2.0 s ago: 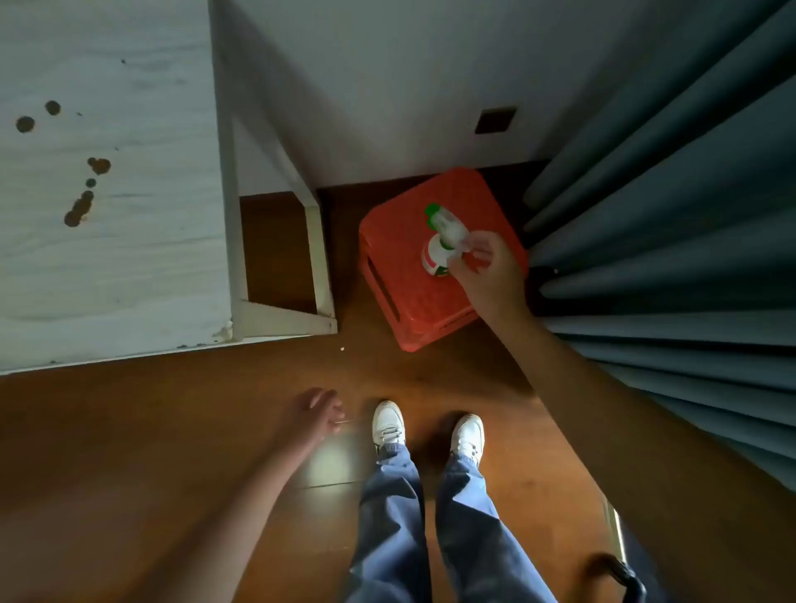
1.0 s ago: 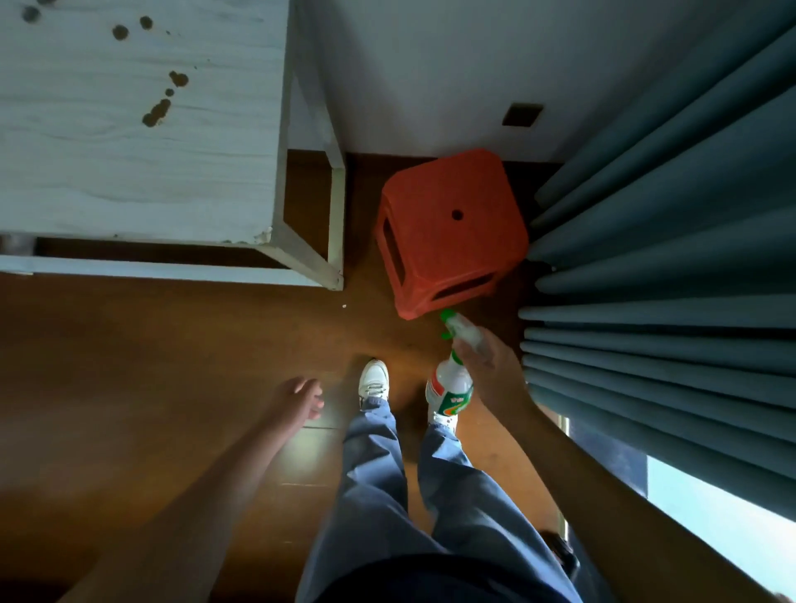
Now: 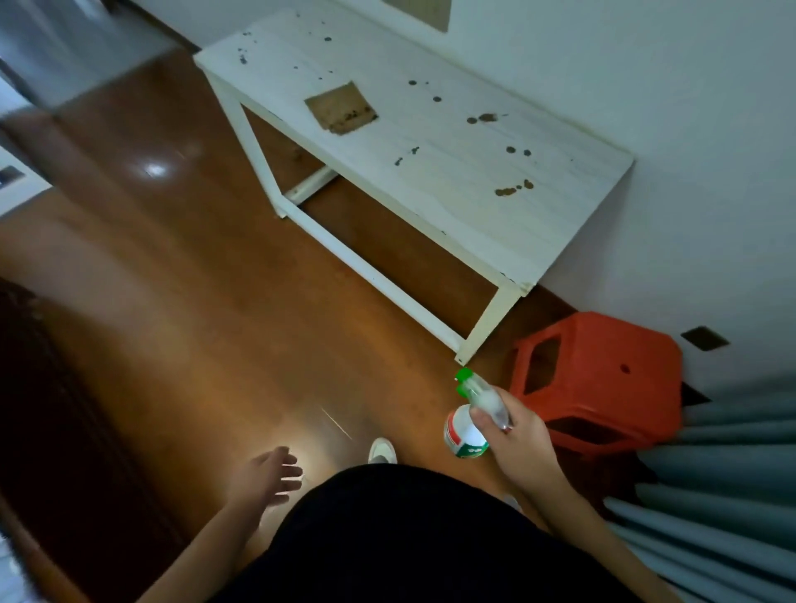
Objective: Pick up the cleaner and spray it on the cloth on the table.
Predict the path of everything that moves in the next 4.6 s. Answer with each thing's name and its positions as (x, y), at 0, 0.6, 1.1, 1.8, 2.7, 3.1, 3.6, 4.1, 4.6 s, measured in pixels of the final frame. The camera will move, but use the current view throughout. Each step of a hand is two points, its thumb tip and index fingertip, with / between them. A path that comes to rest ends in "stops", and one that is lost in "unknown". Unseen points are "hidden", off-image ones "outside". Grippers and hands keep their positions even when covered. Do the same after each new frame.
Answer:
white spray bottle with green nozzle: (471, 420) (401, 303) (286, 202) (285, 109) (312, 47) (294, 64) (275, 75) (281, 94) (285, 93)
left hand: (285, 452)/(297, 467) (271, 337)/(281, 348) (198, 357)/(214, 363) (196, 143)/(204, 152) (269, 62)/(272, 70) (276, 89)/(288, 86) (262, 100)/(274, 106) (270, 97)/(286, 99) (280, 98)/(295, 100)
right hand: (473, 409)/(472, 396) (395, 288)/(403, 286) (273, 189)/(279, 192) (288, 87)/(300, 101) (322, 18)/(325, 42) (321, 46)/(314, 55) (315, 52)/(311, 68) (319, 76)/(309, 88) (322, 67)/(314, 89)

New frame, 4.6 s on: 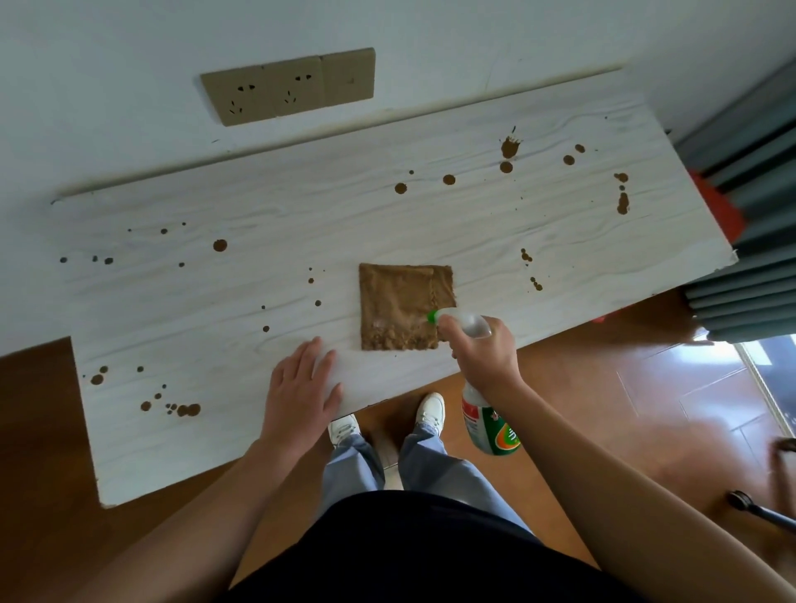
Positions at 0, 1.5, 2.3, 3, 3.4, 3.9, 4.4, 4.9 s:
white spray bottle with green nozzle: (484, 398) (508, 391) (497, 372) (485, 366) (487, 369) (506, 381) (513, 400) (508, 392)
right hand: (443, 315)/(451, 342) (480, 308)/(486, 342) (471, 290)/(476, 320) (447, 289)/(457, 324) (453, 291)/(459, 326) (476, 300)/(482, 335) (483, 320)/(485, 354) (493, 339)/(510, 338)

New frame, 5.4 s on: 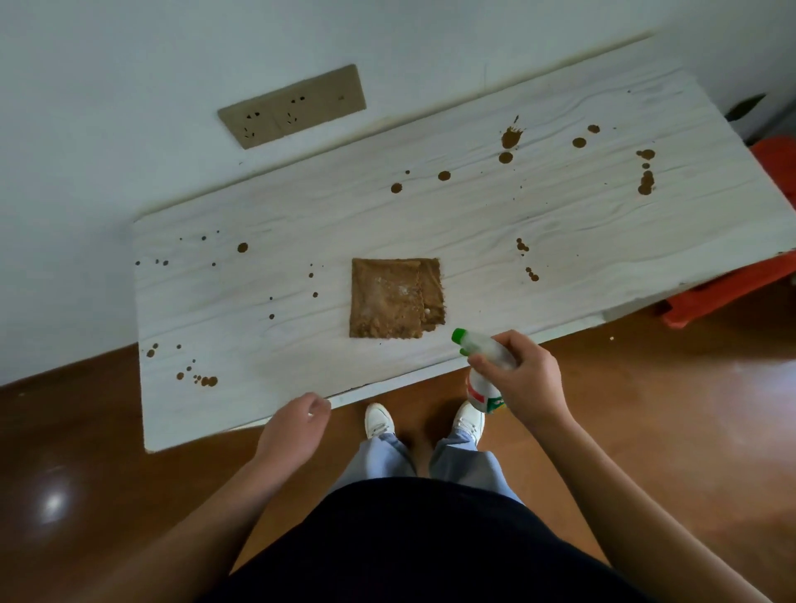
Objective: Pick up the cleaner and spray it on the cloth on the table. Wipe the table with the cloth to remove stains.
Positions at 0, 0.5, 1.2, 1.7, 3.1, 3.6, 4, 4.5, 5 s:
white spray bottle with green nozzle: (485, 375) (423, 391) (252, 414) (201, 337) stops
left hand: (329, 399)/(326, 405) (290, 466)/(295, 475) (196, 512)/(211, 529) (188, 499)/(205, 514) (306, 383)/(303, 376) (358, 378)/(329, 363) (357, 372)/(329, 359) (354, 366)/(329, 354) (325, 338)/(302, 320)
right hand: (470, 357)/(484, 351) (402, 384)/(407, 367) (187, 399)/(205, 379) (144, 335)/(157, 309) (413, 334)/(412, 333) (400, 268)/(402, 253) (389, 279)/(396, 270) (389, 273)/(396, 263) (384, 278)/(391, 273)

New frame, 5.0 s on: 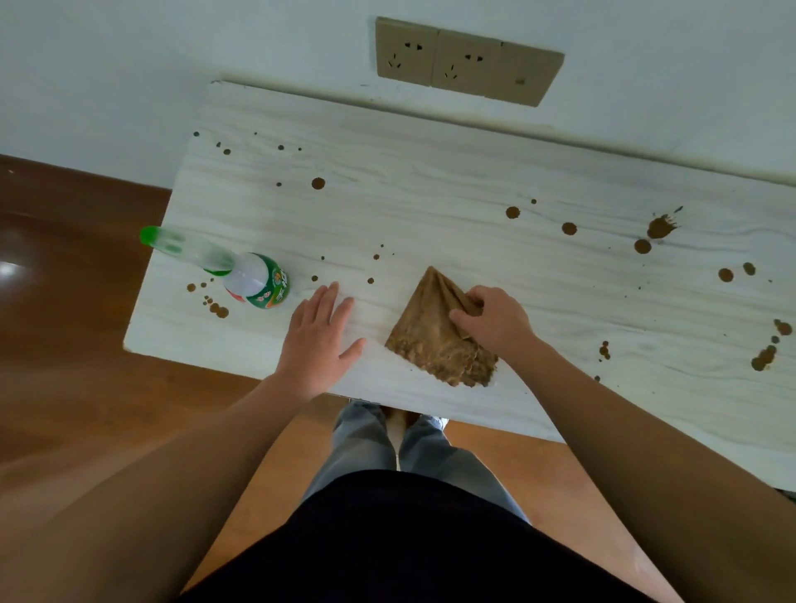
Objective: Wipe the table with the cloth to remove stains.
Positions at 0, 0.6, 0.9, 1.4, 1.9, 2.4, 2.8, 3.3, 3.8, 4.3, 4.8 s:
brown cloth: (442, 331) (452, 238) (436, 203) (408, 263) (415, 253) (404, 268) (433, 228) (466, 278) (425, 305) (489, 242) (517, 288)
left hand: (361, 337)/(345, 302) (361, 338)/(353, 299) (362, 338)/(354, 298) (362, 331)/(354, 296) (361, 329)/(353, 292) (361, 329)/(352, 291) (361, 329)/(353, 291) (361, 330)/(353, 291) (363, 329)/(354, 290) (401, 276)/(389, 242) (392, 292)/(383, 257)
right hand: (452, 310)/(461, 305) (471, 237)/(462, 228) (449, 220)/(444, 202) (435, 273)/(432, 253) (407, 272)/(410, 238) (399, 302)/(397, 266) (412, 246)/(431, 215) (452, 305)/(465, 268) (412, 343)/(416, 304) (463, 263)/(481, 230) (496, 317)/(508, 280)

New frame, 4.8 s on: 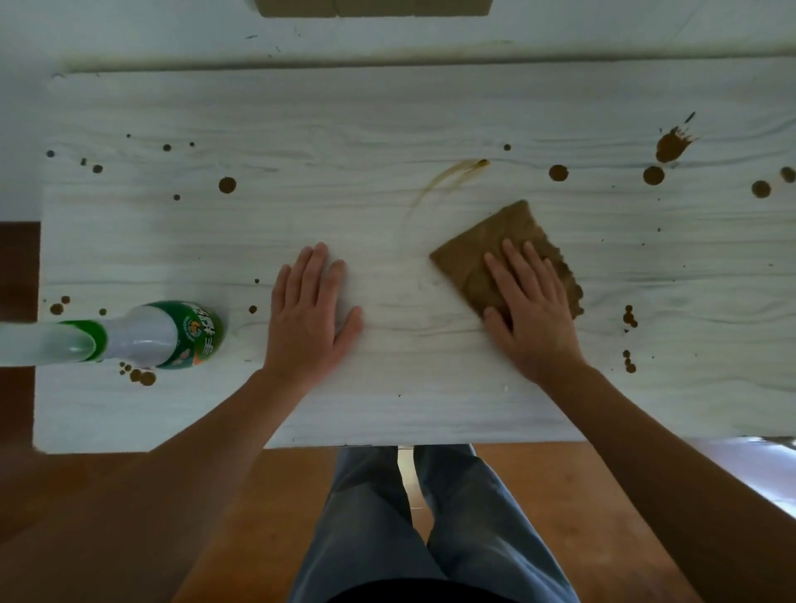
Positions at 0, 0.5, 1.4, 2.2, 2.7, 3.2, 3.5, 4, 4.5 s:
brown cloth: (509, 267) (527, 194) (481, 155) (460, 184) (558, 175) (541, 189) (508, 150) (543, 136) (488, 210)
left hand: (354, 304)/(333, 261) (373, 267)/(355, 223) stops
right hand: (489, 305)/(494, 255) (506, 215)/(517, 175) (448, 182)/(457, 139) (434, 212)/(438, 173) (532, 183)/(555, 145) (518, 218)/(533, 173) (473, 163)/(500, 126) (506, 140)/(538, 102) (469, 247)/(473, 202)

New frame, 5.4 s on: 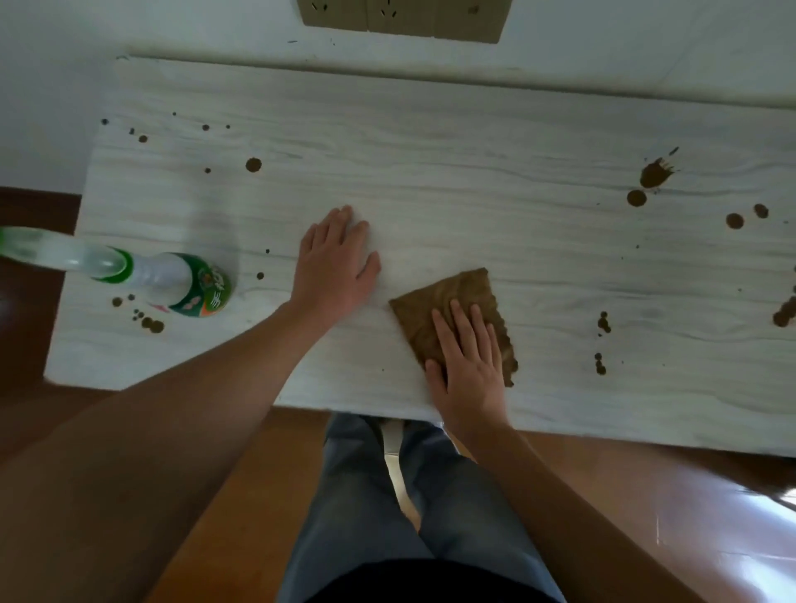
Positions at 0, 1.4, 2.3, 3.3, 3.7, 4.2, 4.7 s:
white spray bottle with green nozzle: (149, 274) (149, 274) (163, 273) (339, 182) stops
brown cloth: (456, 328) (323, 346) (269, 350) (269, 350) (268, 346) (245, 256) (191, 345)
left hand: (371, 258)/(361, 233) (25, 409)/(38, 431) (120, 376)/(103, 337) (124, 377)/(102, 339) (119, 376)/(100, 338) stops
right hand: (433, 358)/(442, 312) (293, 382)/(298, 342) (156, 311)/(204, 263) (329, 255)/(379, 225) (268, 366)/(270, 327) (238, 256)/(254, 218) (190, 377)/(190, 332)

